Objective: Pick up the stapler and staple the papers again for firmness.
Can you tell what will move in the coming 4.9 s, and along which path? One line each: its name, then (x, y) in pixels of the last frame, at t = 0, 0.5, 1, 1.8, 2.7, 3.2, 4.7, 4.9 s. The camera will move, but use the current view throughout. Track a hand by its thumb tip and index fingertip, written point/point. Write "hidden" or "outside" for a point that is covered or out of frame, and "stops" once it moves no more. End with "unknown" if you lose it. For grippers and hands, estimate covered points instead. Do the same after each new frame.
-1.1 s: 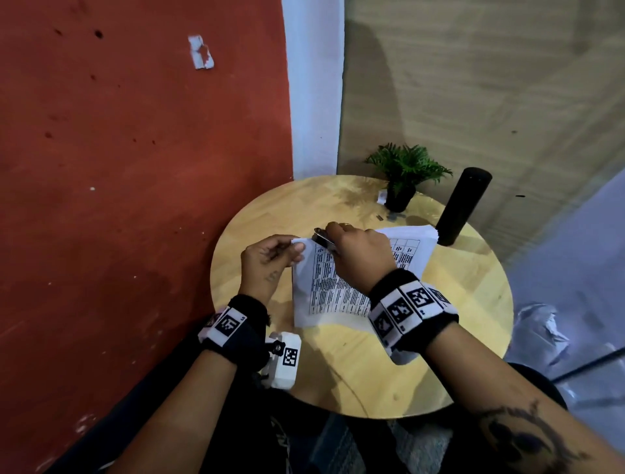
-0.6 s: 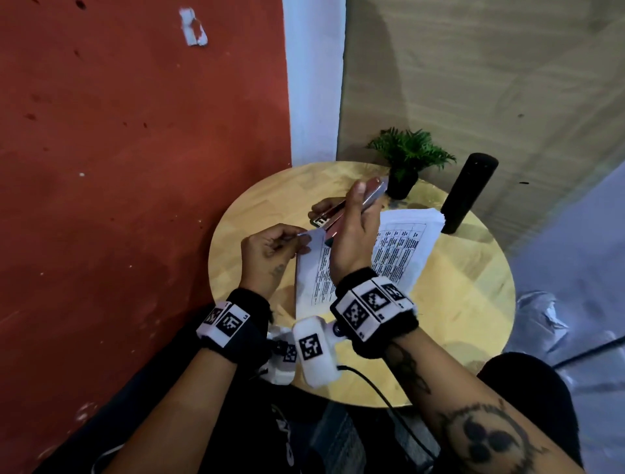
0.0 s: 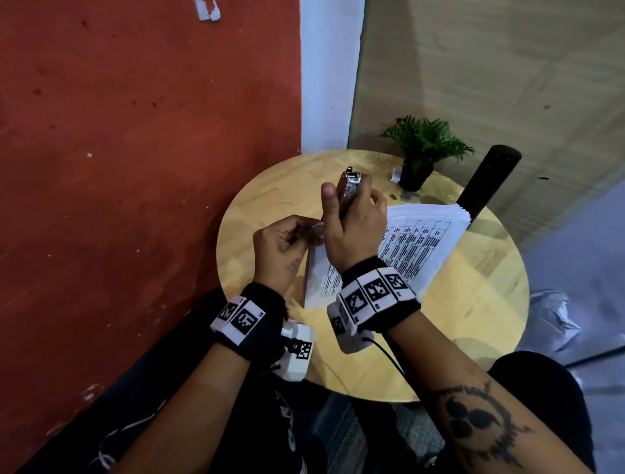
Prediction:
stack of printed papers: (385, 252) (386, 250) (383, 243) (373, 251) (367, 264) (336, 265) (351, 280) (350, 280)
metal stapler: (347, 192) (330, 201) (329, 200) (513, 191) (446, 262) (410, 263) (404, 282) (366, 279)
left hand: (312, 233)/(321, 223) (317, 231)/(324, 231) (324, 229)/(335, 214) (319, 224)/(333, 220) (322, 272)/(321, 268) (286, 252)/(281, 242) (321, 286)/(318, 254) (324, 296)/(326, 267)
right hand: (330, 182)/(346, 188) (311, 197)/(331, 203) (310, 192)/(326, 202) (489, 171)/(497, 180) (423, 256)/(431, 247) (396, 264)/(400, 261) (395, 283)/(409, 283) (360, 275)/(369, 277)

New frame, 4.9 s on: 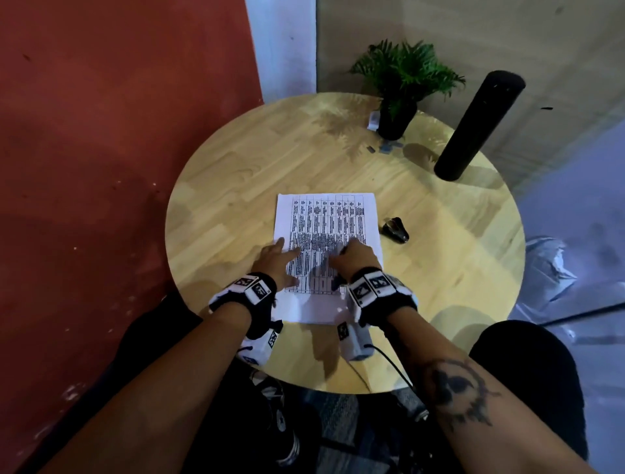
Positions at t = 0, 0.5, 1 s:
metal stapler: (342, 256) (326, 238) (326, 238)
left hand: (296, 279)/(296, 244) (299, 280)/(295, 243) (298, 333)/(278, 294)
right hand: (334, 253)/(345, 253) (333, 221)/(352, 211) (365, 329)/(389, 308)

